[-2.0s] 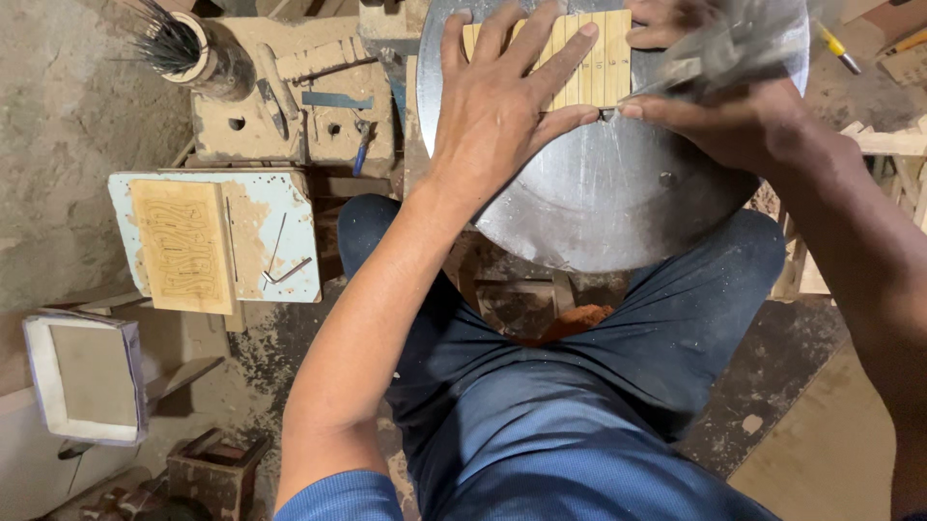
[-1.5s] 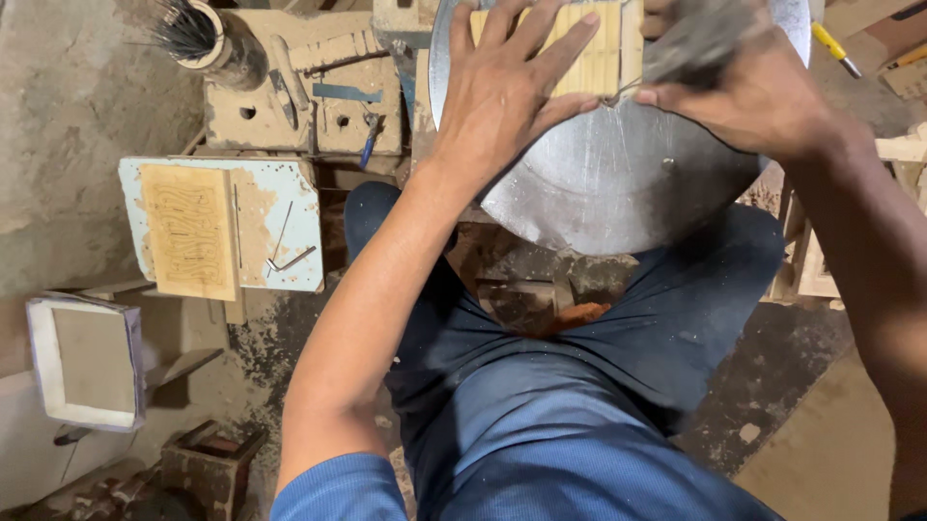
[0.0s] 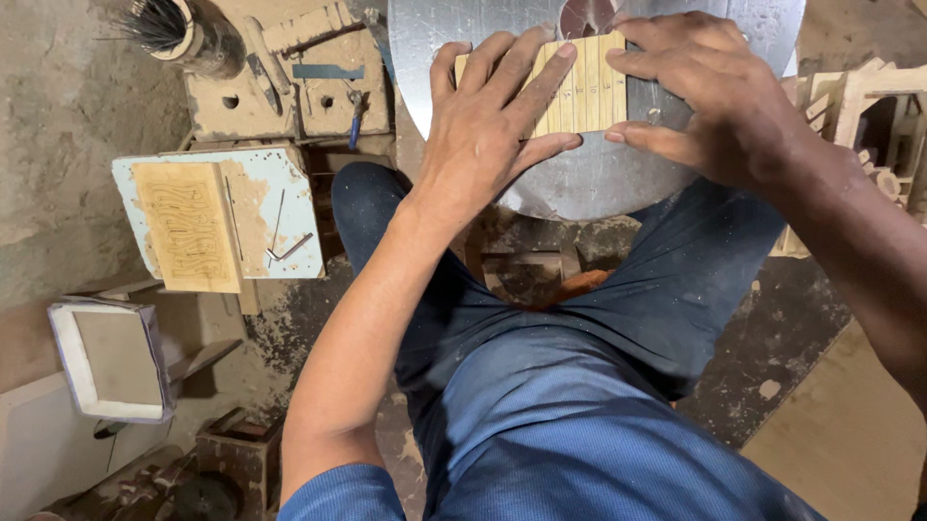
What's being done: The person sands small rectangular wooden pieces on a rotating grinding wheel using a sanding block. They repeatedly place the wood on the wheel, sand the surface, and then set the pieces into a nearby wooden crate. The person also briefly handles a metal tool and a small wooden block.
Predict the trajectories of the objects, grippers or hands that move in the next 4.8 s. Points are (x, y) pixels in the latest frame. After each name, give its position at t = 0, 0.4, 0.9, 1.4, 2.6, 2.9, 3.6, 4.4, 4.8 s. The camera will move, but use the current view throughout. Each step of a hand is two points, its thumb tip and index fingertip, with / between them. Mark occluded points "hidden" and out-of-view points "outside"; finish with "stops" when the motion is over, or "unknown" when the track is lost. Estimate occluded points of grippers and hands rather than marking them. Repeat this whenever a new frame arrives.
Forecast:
wooden board with numbered lines and printed back: (542, 87) (543, 85) (547, 89) (547, 82) (547, 88) (533, 93) (543, 68) (544, 61) (551, 39)
left hand: (575, 144)/(565, 49) (574, 143)/(564, 47) (574, 141)/(564, 44) (576, 136)/(565, 37) (577, 131)/(562, 34) (575, 134)/(562, 40) (574, 113)/(566, 13) (574, 101)/(564, 2) (583, 93)/outside
right hand: (617, 141)/(619, 63) (618, 139)/(616, 60) (618, 139)/(616, 59) (617, 132)/(614, 52) (616, 128)/(613, 51) (615, 126)/(611, 50) (617, 109)/(621, 40) (618, 97)/(625, 33) (629, 72)/(650, 3)

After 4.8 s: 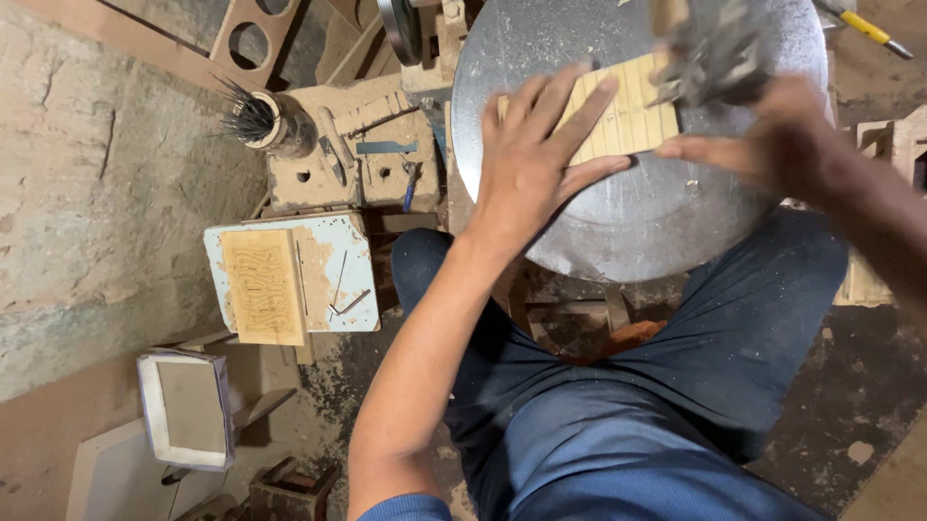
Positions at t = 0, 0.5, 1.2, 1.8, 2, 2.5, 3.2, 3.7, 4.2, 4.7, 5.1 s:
wooden board with numbered lines and printed back: (591, 113) hidden hidden hidden hidden hidden hidden outside outside outside outside
left hand: (627, 171)/(613, 91) (485, 240)/(465, 205) (481, 329)/(477, 307) (642, 321)/(665, 304) (661, 314)/(675, 299) (701, 320)/(697, 314) outside outside outside outside outside
right hand: (669, 150)/(684, 90) (791, 107)/(793, 92) (813, 42)/(791, 39) (651, 116)/(684, 81) (650, 127)/(679, 90) (894, 241)/(909, 208) outside outside outside outside outside

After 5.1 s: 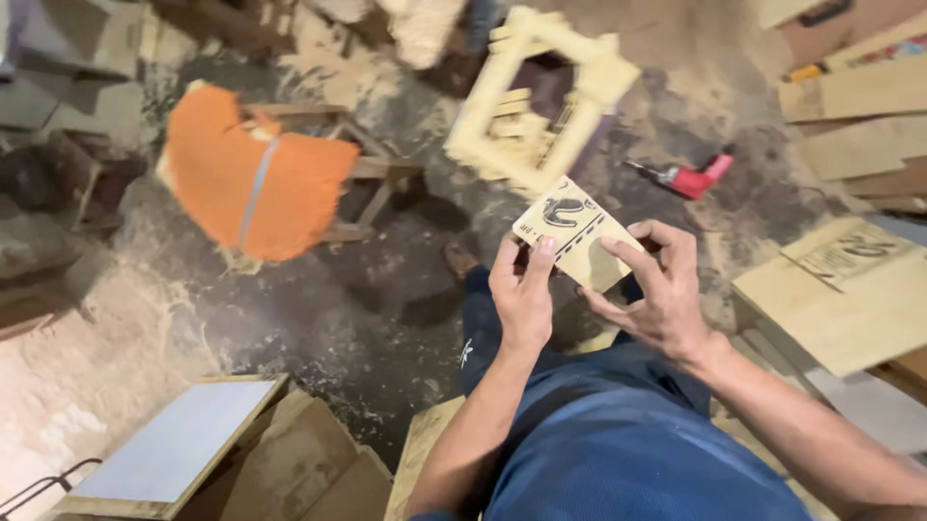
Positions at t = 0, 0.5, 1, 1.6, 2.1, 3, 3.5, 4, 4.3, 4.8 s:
wooden board with numbered lines and printed back: (577, 236) (291, 194) outside outside outside (55, 2) (61, 9) (100, 8) outside outside
left hand: (545, 245)/(543, 228) (247, 192)/(289, 193) (56, 1)/outside outside outside outside outside outside outside outside
right hand: (589, 294)/(610, 242) (344, 255)/(325, 199) (226, 106)/(217, 12) outside outside (86, 7)/outside (94, 17)/outside (130, 14)/outside outside outside

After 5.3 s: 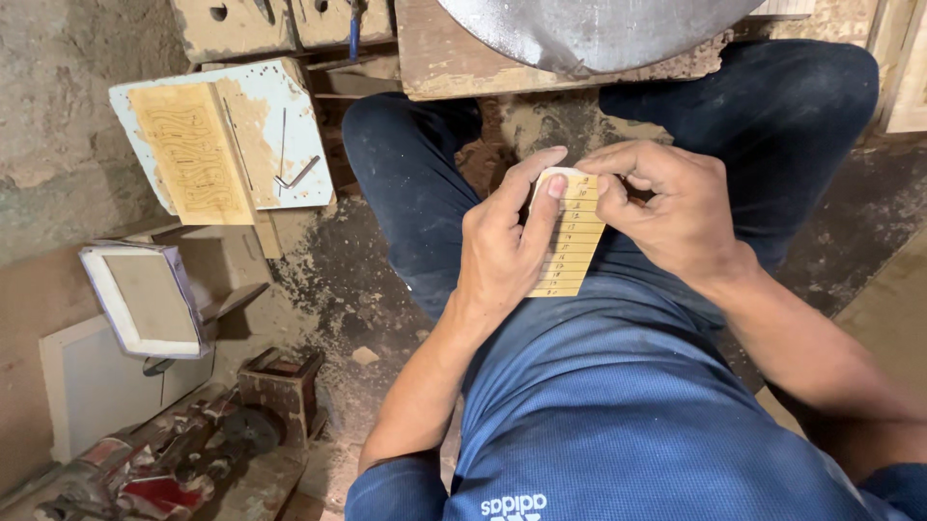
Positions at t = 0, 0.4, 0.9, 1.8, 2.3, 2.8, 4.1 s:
wooden board with numbered lines and printed back: (568, 232) (573, 218) (533, 204) (538, 208) (528, 43) outside outside
left hand: (558, 183)/(556, 150) (562, 171)/(561, 136) (541, 108)/(580, 157) (559, 124)/(592, 150) unknown
right hand: (593, 182)/(588, 165) (592, 191)/(590, 160) (556, 240)/(582, 186) (541, 230)/(529, 206) outside outside (587, 186)/(586, 182)

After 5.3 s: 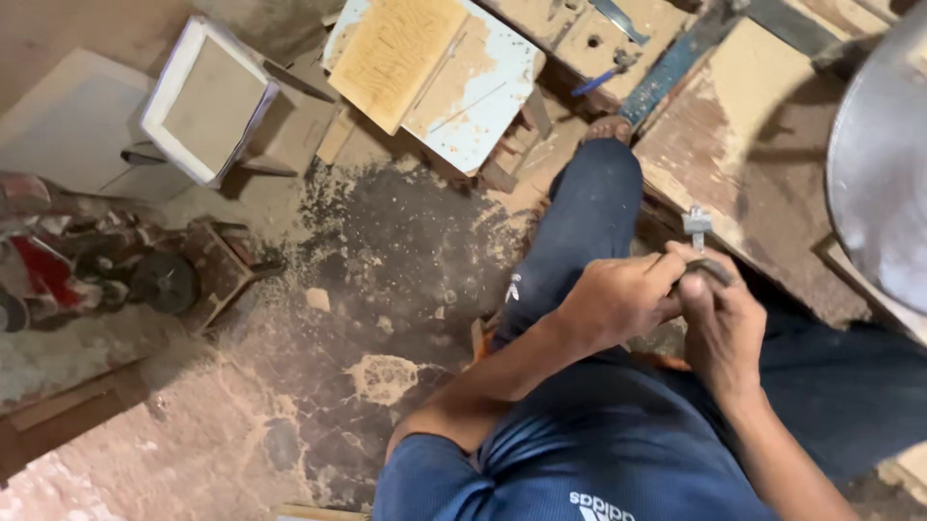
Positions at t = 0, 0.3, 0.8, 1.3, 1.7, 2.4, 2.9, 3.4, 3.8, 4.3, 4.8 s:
small metal blade clamp: (698, 227) (771, 260) (729, 291) (828, 357) (820, 404) (698, 179) (711, 250) (453, 112) (479, 102) (674, 249) (718, 274)
L-shaped hex key: (708, 268) (722, 301) (818, 328) (852, 350) (867, 383) (924, 151) outside stops
long thin saw blade: (471, 104) (471, 104) (471, 104) (471, 104) (471, 104) (471, 104) (471, 104) (471, 104) (577, 143) (752, 207) (761, 194)
left hand: (681, 289)/(675, 266) (693, 267)/(707, 231) (750, 307)/(757, 279) (822, 399)/(903, 349) (821, 482)/outside (704, 198)/(700, 189) (700, 270)/(705, 259) (458, 120)/(451, 120) (484, 115)/(475, 113) (679, 273)/(682, 261) (731, 302)/(724, 302)
right hand: (699, 272)/(686, 254) (717, 306)/(731, 297) (841, 338)/(788, 331) (875, 355)/(823, 361) (895, 381)/(852, 409) (902, 185)/outside (752, 245)/(752, 244) (681, 286)/(686, 264) (724, 258)/(723, 246) (777, 223)/(762, 230) (822, 283)/(804, 274)

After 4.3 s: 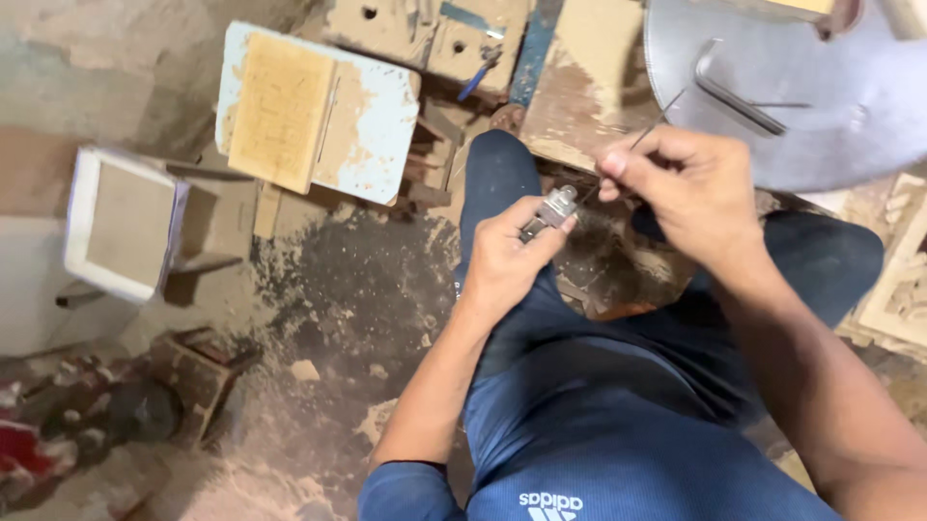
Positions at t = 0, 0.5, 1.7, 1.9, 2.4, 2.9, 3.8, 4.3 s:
small metal blade clamp: (553, 210) (595, 218) (380, 199) (393, 217) (363, 221) (250, 106) outside outside
left hand: (564, 229)/(564, 217) (615, 237)/(611, 240) (383, 197)/(386, 202) (395, 215)/(394, 216) (368, 215)/(375, 230) (274, 107)/(282, 78) outside outside
right hand: (612, 158)/(608, 168) (664, 195)/(651, 193) (404, 5)/(405, 8) outside outside outside outside unknown

